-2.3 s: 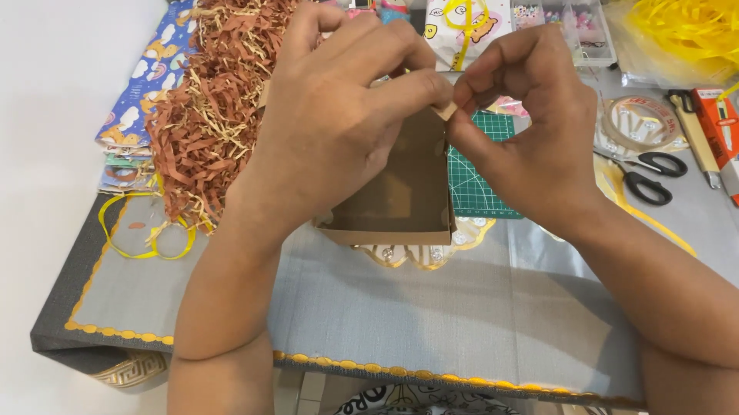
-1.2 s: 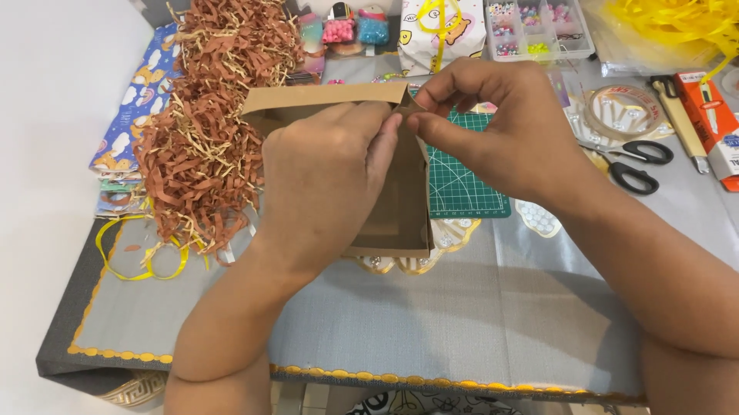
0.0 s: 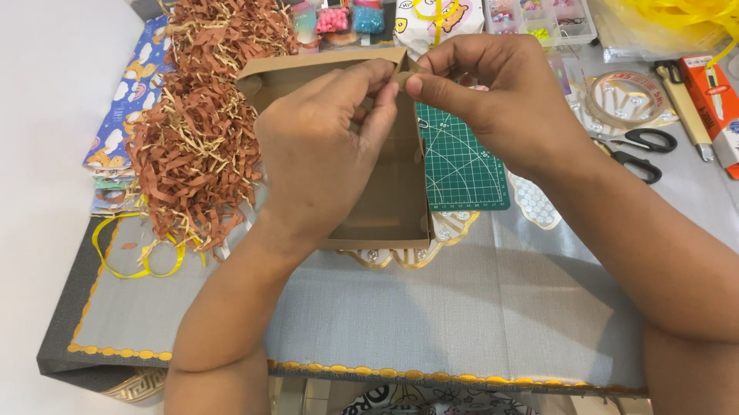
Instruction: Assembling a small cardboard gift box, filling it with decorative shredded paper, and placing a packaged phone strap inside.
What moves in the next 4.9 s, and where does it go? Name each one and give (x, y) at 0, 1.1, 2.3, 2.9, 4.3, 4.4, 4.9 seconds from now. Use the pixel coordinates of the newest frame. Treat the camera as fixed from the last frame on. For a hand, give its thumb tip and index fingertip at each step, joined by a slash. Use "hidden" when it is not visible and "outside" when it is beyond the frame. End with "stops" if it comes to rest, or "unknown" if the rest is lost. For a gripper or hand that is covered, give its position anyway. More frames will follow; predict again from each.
brown cardboard gift box: (364, 156) (353, 144) (358, 150) (369, 146) (453, 154) (450, 156) (435, 154)
left hand: (389, 81)/(388, 74) (405, 102)/(399, 101) (423, 93)/(414, 82) (449, 113)/(437, 134) (354, 154)/(353, 112) (338, 153)/(348, 110) (387, 177)/(370, 121)
right hand: (406, 85)/(415, 84) (427, 89)/(433, 83) (434, 109)/(433, 58) (438, 116)/(430, 68) (507, 84)/(516, 72) (493, 80)/(482, 58) (495, 71)/(489, 31)

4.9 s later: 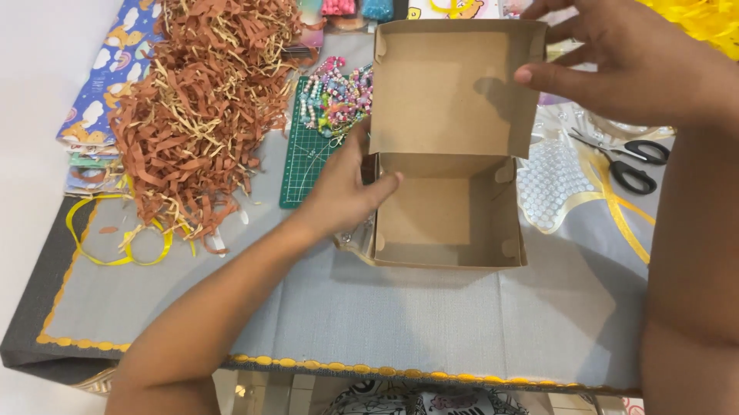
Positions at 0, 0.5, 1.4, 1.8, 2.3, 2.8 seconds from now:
brown cardboard gift box: (450, 156) (450, 170) (446, 168) (449, 185) (463, 169) (473, 183)
left hand: (398, 175)/(382, 116) (396, 172)/(397, 132) (381, 165)/(384, 131) (392, 184)/(404, 147) (403, 182)/(403, 130) (281, 132)/(241, 80)
right hand: (520, 75)/(515, 33) (552, 195)/(502, 180) (522, 173)/(495, 176) (505, 178)/(502, 200) (511, 185)/(508, 190) (573, 127)/(538, 136)

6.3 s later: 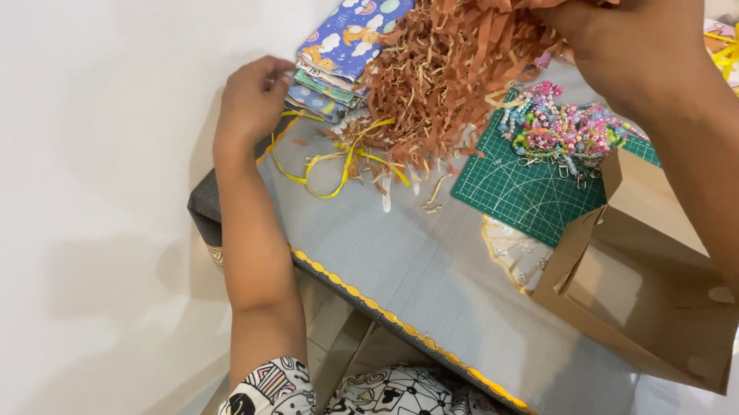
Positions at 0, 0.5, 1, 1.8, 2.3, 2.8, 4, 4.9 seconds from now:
handful of brown shredded paper: hidden (499, 31) (515, 33) (568, 33) (626, 61) (681, 87) (699, 266) (702, 259)
thin yellow ribbon piece: (323, 159) (323, 162) (327, 160) (332, 171) stops
left hand: (290, 83)/(300, 76) (289, 103)/(298, 98) (290, 121)/(296, 121) (479, 135)/(475, 127) (396, 83)/(399, 103) (495, 205)/(515, 175) (661, 253)/(696, 225) (691, 310)/outside

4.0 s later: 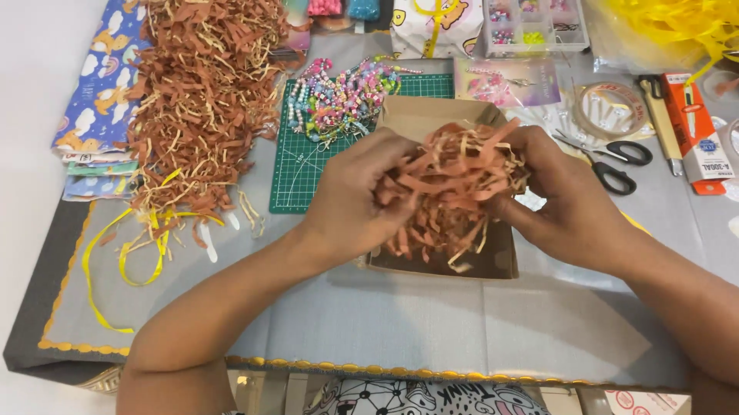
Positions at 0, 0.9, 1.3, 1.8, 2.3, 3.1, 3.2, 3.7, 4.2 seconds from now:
handful of brown shredded paper: (453, 184) (437, 184) (436, 194) (448, 199) (468, 182) (450, 206) (446, 204) (461, 200) (450, 197)
left hand: (411, 192)/(421, 156) (433, 240)/(424, 125) (393, 180)/(407, 153) (446, 224)/(431, 160) (418, 225)/(418, 179) (327, 198)/(322, 208) (345, 185)/(343, 193) (416, 207)/(425, 173) (417, 176)/(417, 170)
right hand: (490, 198)/(491, 158) (497, 200)/(459, 167) (498, 198)/(497, 185) (454, 257)/(455, 163) (525, 190)/(511, 164) (529, 211)/(491, 199) (530, 222)/(484, 194) (505, 212)/(491, 179) (459, 261)/(461, 157)

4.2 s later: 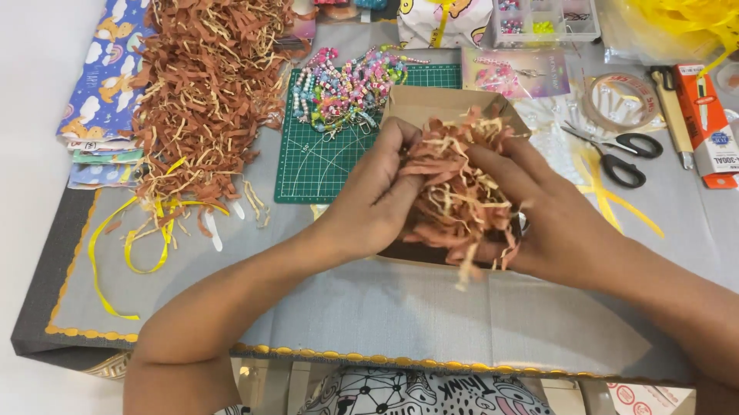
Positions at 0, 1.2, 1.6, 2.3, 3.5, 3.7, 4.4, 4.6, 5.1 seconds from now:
handful of brown shredded paper: (460, 187) (452, 206) (450, 197) (454, 194) (450, 198) (460, 172) (461, 231) (467, 229) (461, 233)
left hand: (427, 164)/(426, 159) (373, 189)/(369, 192) (441, 206)/(447, 143) (400, 201)/(382, 191) (405, 188)/(416, 179) (383, 168)/(391, 152) (445, 274)/(457, 211) (449, 278)/(431, 250) (413, 211)/(420, 190)
right hand: (467, 252)/(470, 146) (527, 205)/(477, 177) (507, 215)/(470, 164) (505, 181)/(487, 161) (503, 221)/(511, 198) (556, 177)/(557, 168) (542, 276)/(493, 294) (513, 257)/(501, 229) (533, 148)/(527, 138)

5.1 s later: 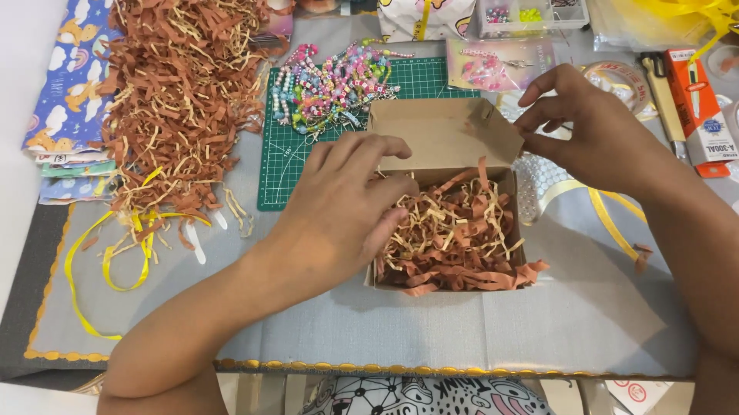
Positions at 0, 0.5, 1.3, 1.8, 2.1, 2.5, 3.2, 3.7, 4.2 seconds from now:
handful of brown shredded paper: (450, 236) (442, 234) (437, 232) (442, 231) (446, 210) (425, 234) (425, 225) (429, 231) (444, 216)
left hand: (400, 215)/(406, 193) (410, 237)/(406, 228) (389, 199)/(416, 172) (392, 227)/(386, 210) (370, 212)/(375, 190) (326, 171)/(369, 150) (375, 200)/(369, 189) (407, 200)/(419, 154) (411, 204)/(421, 179)
right hand: (523, 141)/(517, 131) (462, 256)/(464, 225) (490, 220)/(464, 205) (470, 225)/(467, 207) (512, 196)/(508, 180) (458, 249)/(467, 220) (424, 285)/(438, 251) (463, 250)/(457, 205) (484, 201)/(463, 173)

